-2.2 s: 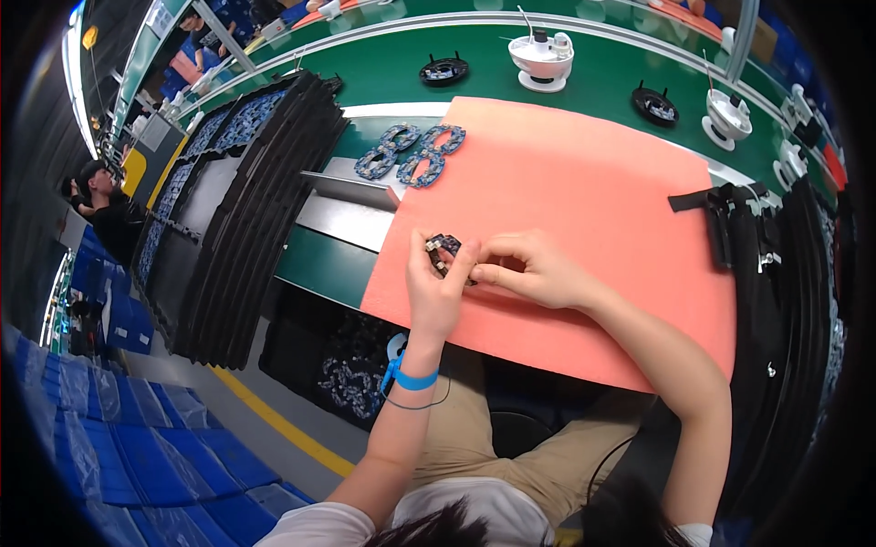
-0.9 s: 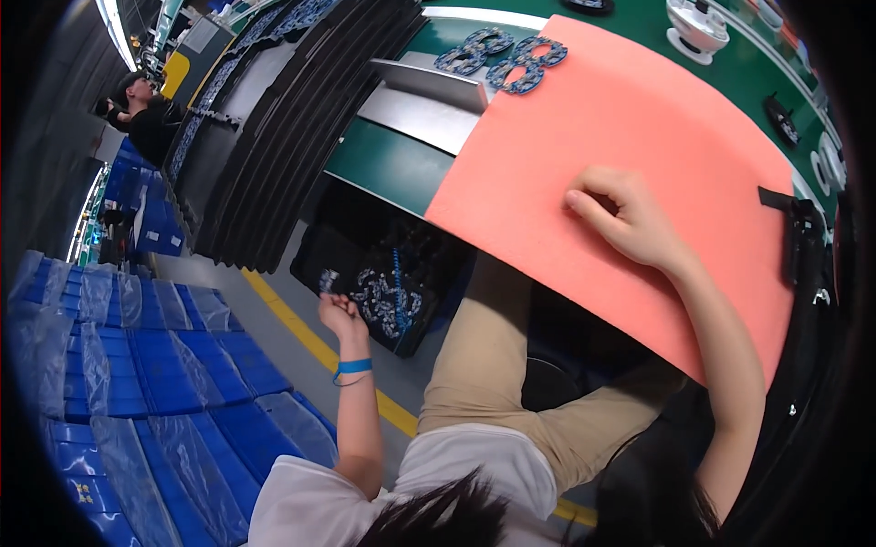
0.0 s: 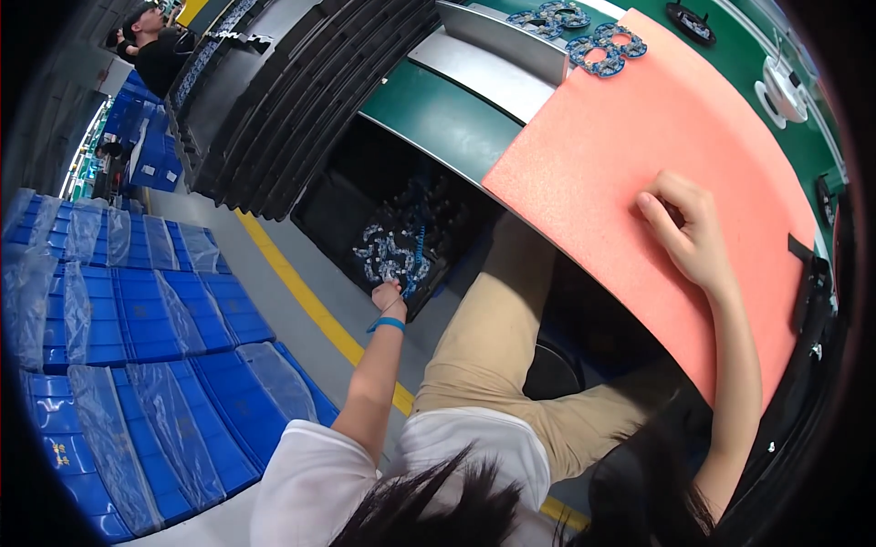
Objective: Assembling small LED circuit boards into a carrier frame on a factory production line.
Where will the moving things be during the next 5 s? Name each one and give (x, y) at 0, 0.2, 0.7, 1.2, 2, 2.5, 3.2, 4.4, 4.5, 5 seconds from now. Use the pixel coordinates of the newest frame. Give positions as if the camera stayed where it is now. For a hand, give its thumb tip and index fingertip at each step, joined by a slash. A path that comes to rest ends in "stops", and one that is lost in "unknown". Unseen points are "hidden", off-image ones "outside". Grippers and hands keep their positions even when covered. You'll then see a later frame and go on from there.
left hand: (388, 281)/(392, 279) (391, 284)/(395, 282) (380, 294)/(379, 293) (379, 291)/(377, 294) (402, 280)/(395, 285) (407, 290)/(403, 290) (407, 289)/(401, 290) (432, 219)/(432, 214) (438, 219)/(439, 218) (448, 206)/(444, 202)

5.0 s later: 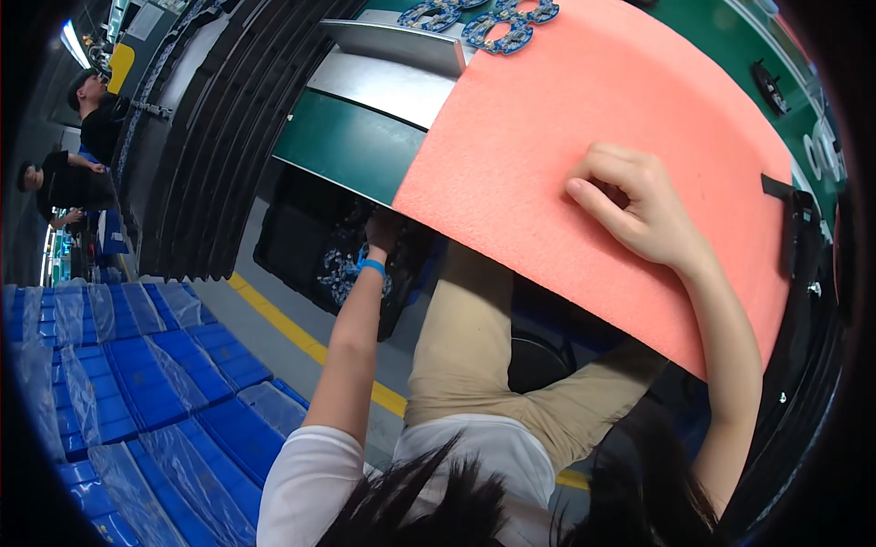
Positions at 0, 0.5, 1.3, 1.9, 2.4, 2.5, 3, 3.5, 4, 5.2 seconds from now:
figure-eight blue circuit board panel: (511, 22) (511, 22) (550, 30) (677, 129) (718, 148) (714, 144) (702, 117) (658, 91) (639, 92) (635, 94)
blue circuit board with curved segments: (439, 11) (439, 11) (467, 2) (663, 100) (673, 104) (664, 107) (652, 106) (625, 119) (608, 150) (401, 262)
left hand: (401, 215)/(396, 211) (397, 236)/(395, 231) (469, 20)/(428, 4) (654, 136)/(654, 75) (667, 68)/(657, 112) (689, 118)/(671, 137) (679, 106)/(683, 110) (666, 111)/(656, 109) (648, 149)/(640, 140) (410, 282)/(408, 273)
right hand: (579, 191)/(585, 190) (570, 198)/(577, 196) (527, 74)/(556, 20) (697, 78)/(664, 95) (743, 87)/(716, 130) (747, 95)/(710, 121) (721, 83)/(702, 115) (674, 92)/(658, 83) (682, 94)/(664, 97) (628, 148)/(615, 112)

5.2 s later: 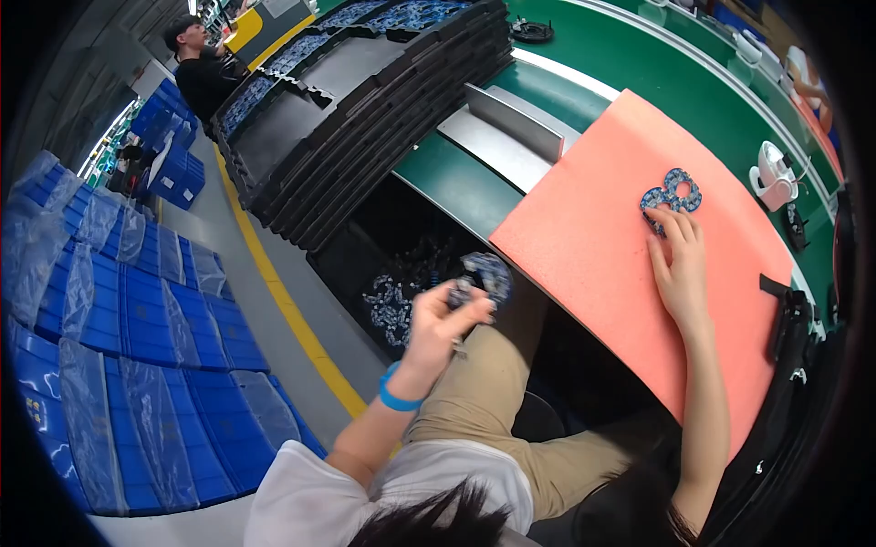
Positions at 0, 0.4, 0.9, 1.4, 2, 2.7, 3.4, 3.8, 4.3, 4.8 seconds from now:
blue circuit board with curved segments: (478, 283) (389, 270) (381, 275) hidden hidden (456, 300) (536, 326) (549, 333) (548, 329) (521, 307)
narrow arc-shaped blue circuit board: hidden hidden hidden hidden hidden hidden hidden hidden (559, 365) (540, 370)
left hand: (479, 300)/(478, 295) (392, 267)/(389, 278) (385, 251)/(382, 254) (402, 248)/(392, 242) (401, 253)/(388, 256) (444, 280)/(464, 276) (520, 318)/(545, 308) (563, 359)/(537, 336) (554, 320)/(552, 310) (520, 298)/(536, 307)
right hand: (657, 240)/(654, 211) (657, 241)/(655, 214) (661, 251)/(655, 217) (664, 250)/(658, 218) (663, 251)/(658, 218) (663, 250)/(660, 223) (576, 343)/(565, 342) (599, 308)/(592, 306) (568, 384)/(570, 364) (558, 385)/(563, 371)

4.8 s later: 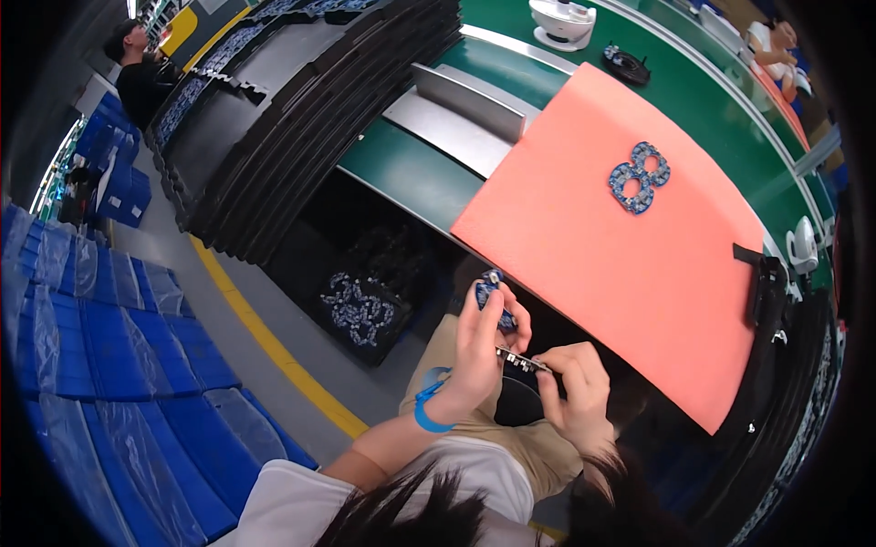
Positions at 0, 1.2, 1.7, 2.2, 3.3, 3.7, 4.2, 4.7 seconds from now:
blue circuit board with curved segments: (493, 299) (550, 213) stops
narrow arc-shaped blue circuit board: (520, 361) (622, 241) stops
small dark blue circuit board piece: hidden hidden (536, 343) (495, 390) (492, 381) (470, 392) (474, 399) (484, 405)
left hand: (491, 291)/(508, 297) (547, 202)/(531, 188) (514, 269)/(519, 262) (567, 499)/(572, 494) (509, 361)/(512, 350) (481, 369)/(510, 359) (516, 377)/(513, 373) (532, 375)/(535, 374)
right hand: (541, 373)/(545, 360) (619, 238)/(627, 231) (530, 354)/(538, 327) (472, 363)/(475, 397) (465, 390)/(470, 367) (452, 411)/(458, 385) (455, 419)/(449, 392) (466, 420)/(456, 397)

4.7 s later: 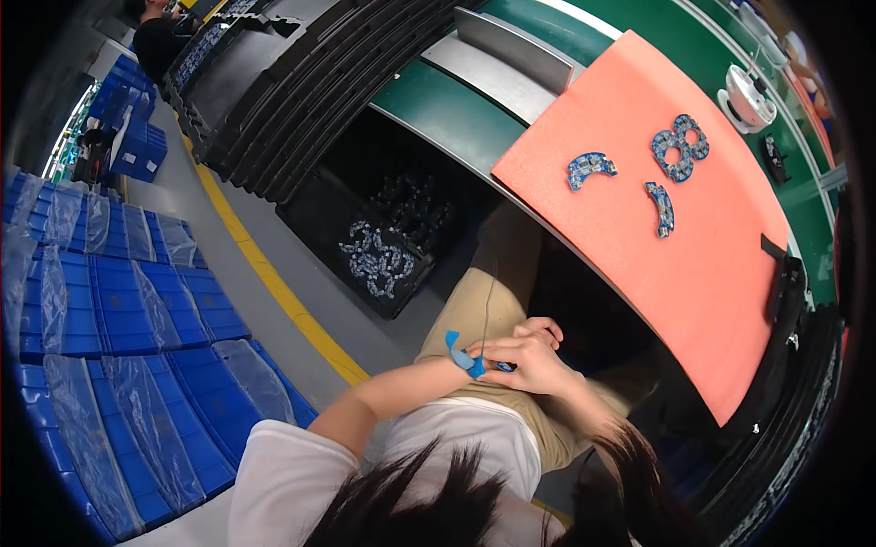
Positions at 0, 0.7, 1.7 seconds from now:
small dark blue circuit board piece: (502, 366) (687, 299) hidden
left hand: (548, 340)/(551, 340) (392, 229)/(388, 222) (403, 217)/(391, 199)
right hand: (483, 381)/(474, 356) (669, 282)/(673, 266) (674, 284)/(662, 268)

